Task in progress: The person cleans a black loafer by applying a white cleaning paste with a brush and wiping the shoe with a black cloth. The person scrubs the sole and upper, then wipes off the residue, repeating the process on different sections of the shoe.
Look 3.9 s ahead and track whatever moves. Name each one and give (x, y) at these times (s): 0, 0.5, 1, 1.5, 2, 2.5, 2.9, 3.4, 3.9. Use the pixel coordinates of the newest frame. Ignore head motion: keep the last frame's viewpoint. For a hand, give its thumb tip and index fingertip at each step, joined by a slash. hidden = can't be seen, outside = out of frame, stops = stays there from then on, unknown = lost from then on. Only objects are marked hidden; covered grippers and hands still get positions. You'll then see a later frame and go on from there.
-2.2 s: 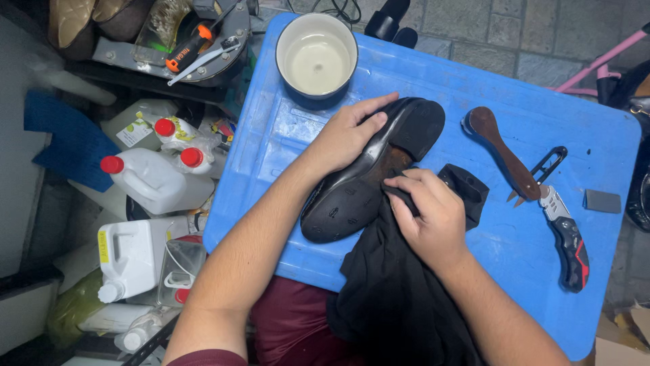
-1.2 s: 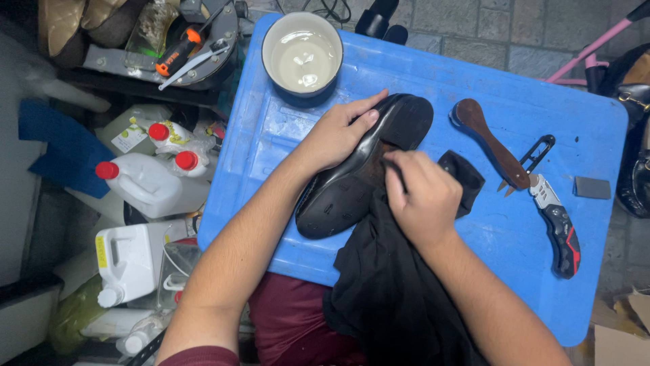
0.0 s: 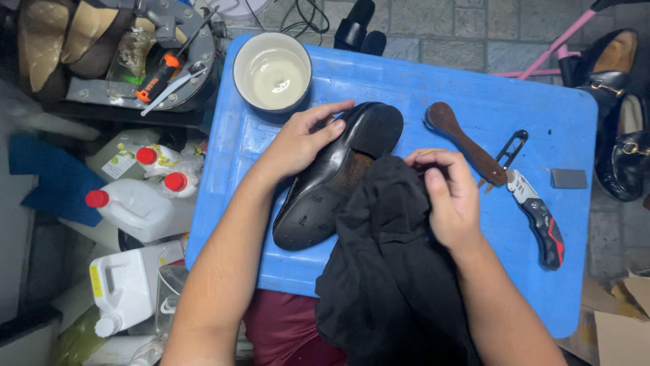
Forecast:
black loafer with gold buckle: (339, 175) (348, 181) (335, 177) (335, 177) (342, 164) (408, 163) (367, 156) (356, 170) (353, 164)
black cloth: (391, 264) (398, 260) (409, 243) (396, 266) (402, 280) stops
wooden-handled brush: (465, 143) (465, 143) (446, 111) (462, 83) (467, 91) (502, 90) (443, 82) (299, 77) (319, 64)
left hand: (343, 126)/(352, 106) (337, 154)/(342, 125) (409, 277)/(398, 195) (387, 236)/(393, 206) (410, 186)/(414, 113) (363, 189)/(376, 176) (296, 194)/(305, 179) (339, 229)/(311, 205) (335, 225)/(312, 210)
right hand: (431, 172)/(422, 161) (470, 241)/(474, 218) (448, 131)/(467, 103) (455, 101)/(465, 88) (467, 119)/(471, 94) (491, 116)/(509, 89) (443, 113)/(455, 90) (316, 89)/(307, 68) (335, 84)/(332, 56)

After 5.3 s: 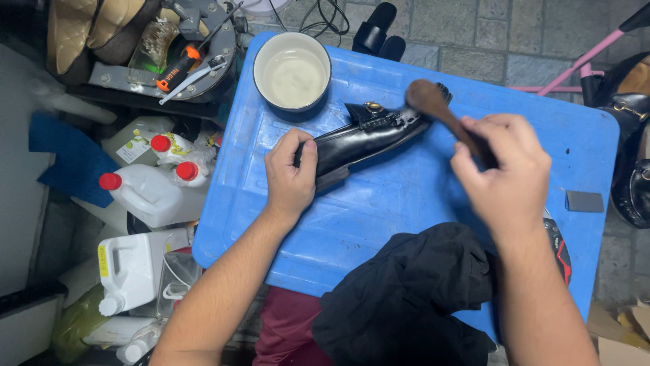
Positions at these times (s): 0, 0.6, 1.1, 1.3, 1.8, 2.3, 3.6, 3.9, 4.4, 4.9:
black loafer with gold buckle: (368, 139) (367, 140) (367, 139) (367, 138) (369, 138) (368, 138) (381, 133) stops
wooden-handled brush: (452, 122) (460, 115) (455, 127) (474, 109) (471, 109) (461, 111) (457, 119) (448, 136) (432, 150) (413, 169)
left hand: (310, 141)/(309, 147) (312, 142)/(309, 152) (312, 143)/(310, 153) (312, 143)/(310, 154) (313, 143)/(310, 155) (312, 143)/(311, 155) (492, 254)/(495, 241) (473, 198)/(482, 187) (471, 194)/(472, 185) (455, 208)/(457, 198)
right hand: (458, 147)/(469, 130) (466, 136)/(475, 118) (463, 146)/(472, 130) (479, 133)/(492, 119) (474, 135)/(486, 122) (467, 135)/(476, 120) (458, 145)/(470, 133) (456, 161)/(467, 148) (440, 166)/(450, 152) (433, 177)/(439, 156)

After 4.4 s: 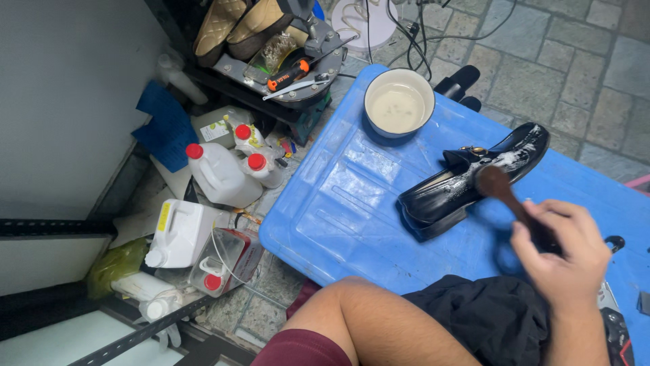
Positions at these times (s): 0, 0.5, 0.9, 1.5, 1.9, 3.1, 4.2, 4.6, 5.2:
black loafer with gold buckle: (471, 180) (471, 180) (481, 182) (481, 180) (482, 183) (488, 179) (486, 178) stops
wooden-handled brush: (516, 207) (494, 220) (500, 228) (516, 215) (478, 241) (501, 216) (523, 211) (514, 217) (523, 214)
left hand: (528, 265)/(532, 255) (537, 266)/(543, 256) (445, 255)/(451, 200) (440, 254)/(445, 202) (437, 251)/(445, 204) (400, 209)/(415, 202) (389, 199)/(415, 200) (425, 217)/(436, 182) (443, 226)/(448, 170)
right hand: (521, 225)/(535, 214) (513, 232)/(525, 215) (516, 239)/(528, 221) (519, 237)/(531, 223) (503, 248)/(514, 235) (487, 246)/(495, 227) (511, 238)/(525, 222) (516, 238)/(530, 221) (537, 236)/(551, 222)

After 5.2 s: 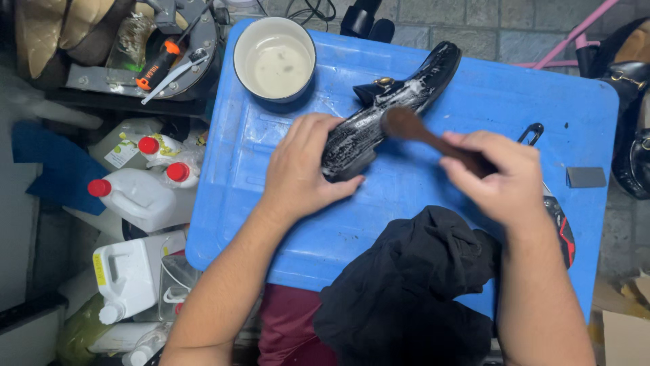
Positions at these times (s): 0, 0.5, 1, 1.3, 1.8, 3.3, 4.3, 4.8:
black loafer with gold buckle: (388, 112) (386, 121) (384, 123) (385, 126) (389, 124) (389, 128) (414, 112) (408, 104)
wooden-handled brush: (435, 141) (493, 111) (491, 108) (488, 103) (490, 95) (488, 94) (383, 148) (399, 142)
left hand: (359, 183)/(341, 123) (345, 184)/(339, 122) (344, 185)/(342, 124) (344, 188)/(344, 130) (346, 190)/(346, 132) (332, 196)/(333, 135) (365, 175)/(307, 83) (365, 170)/(302, 82)
right hand: (452, 159)/(461, 141) (485, 141)/(497, 123) (488, 136)/(500, 120) (479, 136)/(491, 119) (488, 123)/(500, 107) (494, 121)/(502, 106) (400, 174)/(400, 149) (416, 163)/(426, 145)

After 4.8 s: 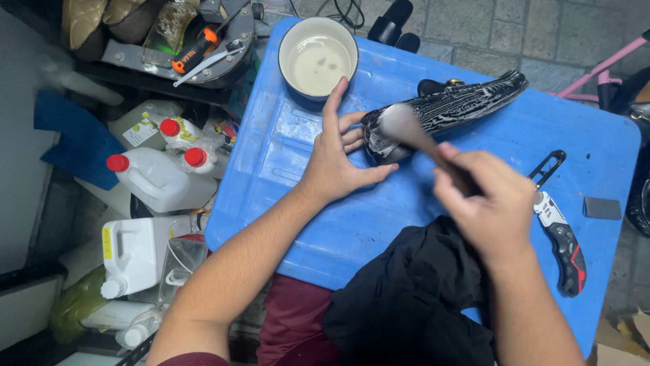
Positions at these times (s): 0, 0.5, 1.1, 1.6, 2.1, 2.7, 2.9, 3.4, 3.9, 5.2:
black loafer with gold buckle: (443, 112) (437, 122) (434, 122) (433, 121) (435, 124) (442, 118) (437, 123) (433, 128) (421, 137) (419, 128)
wooden-handled brush: (430, 148) (488, 139) (474, 144) (430, 173) (500, 144) (382, 164) (450, 139) (499, 141) (507, 154) (495, 137)
left hand: (391, 173)/(340, 81) (386, 183)/(362, 92) (381, 182)/(363, 96) (379, 182)/(363, 98) (381, 183)/(366, 99) (380, 180)/(345, 85) (380, 181)/(342, 85) (368, 180)/(354, 82) (354, 175)/(351, 83) (355, 177)/(351, 85)
right hand: (445, 171)/(456, 154) (480, 160)/(494, 149) (460, 174)/(474, 166) (449, 190)/(462, 178) (486, 168)/(503, 158) (397, 186)/(402, 165) (442, 165)/(455, 148) (497, 168)/(508, 153) (513, 174)/(525, 161) (491, 160)/(506, 151)

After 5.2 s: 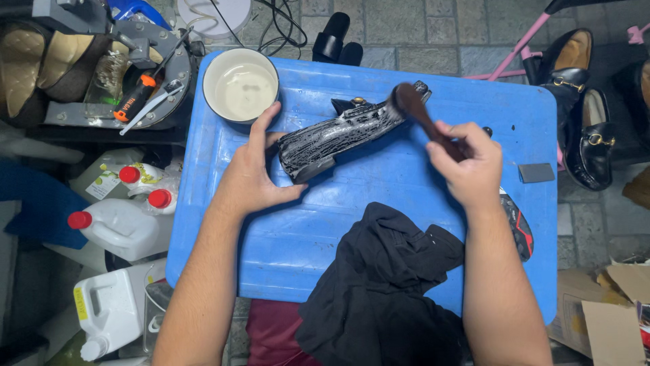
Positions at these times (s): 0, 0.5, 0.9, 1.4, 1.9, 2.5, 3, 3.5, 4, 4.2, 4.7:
black loafer with gold buckle: (351, 130) (358, 132) (359, 134) (360, 134) (366, 129) (362, 127) (369, 139) (367, 145) (358, 162) stops
black cloth: (380, 285) (380, 285) (380, 285) (380, 285) (380, 285) (380, 285) (380, 285) (380, 285) (380, 285) (380, 285) (390, 295)
wooden-handled brush: (429, 124) (457, 106) (459, 105) (457, 103) (400, 138) (330, 181) (490, 154) (454, 184) (454, 184) (452, 175) (468, 183)
left hand: (302, 188)/(275, 103) (304, 191)/(279, 105) (304, 193)/(281, 105) (305, 191)/(281, 106) (327, 195)/(286, 109) (327, 197)/(268, 103) (315, 190)/(292, 111) (292, 177)/(315, 129) (284, 214)/(315, 157) (315, 192)/(329, 156) (360, 159)/(347, 124)
right hand: (431, 146)/(442, 136) (466, 127)/(472, 117) (470, 127)/(475, 115) (468, 129)/(472, 117) (405, 165)/(413, 151) (357, 194)/(362, 179) (496, 174)/(511, 160) (426, 249)/(424, 224) (452, 235)/(463, 221) (458, 201)/(465, 185) (448, 240)/(454, 236)

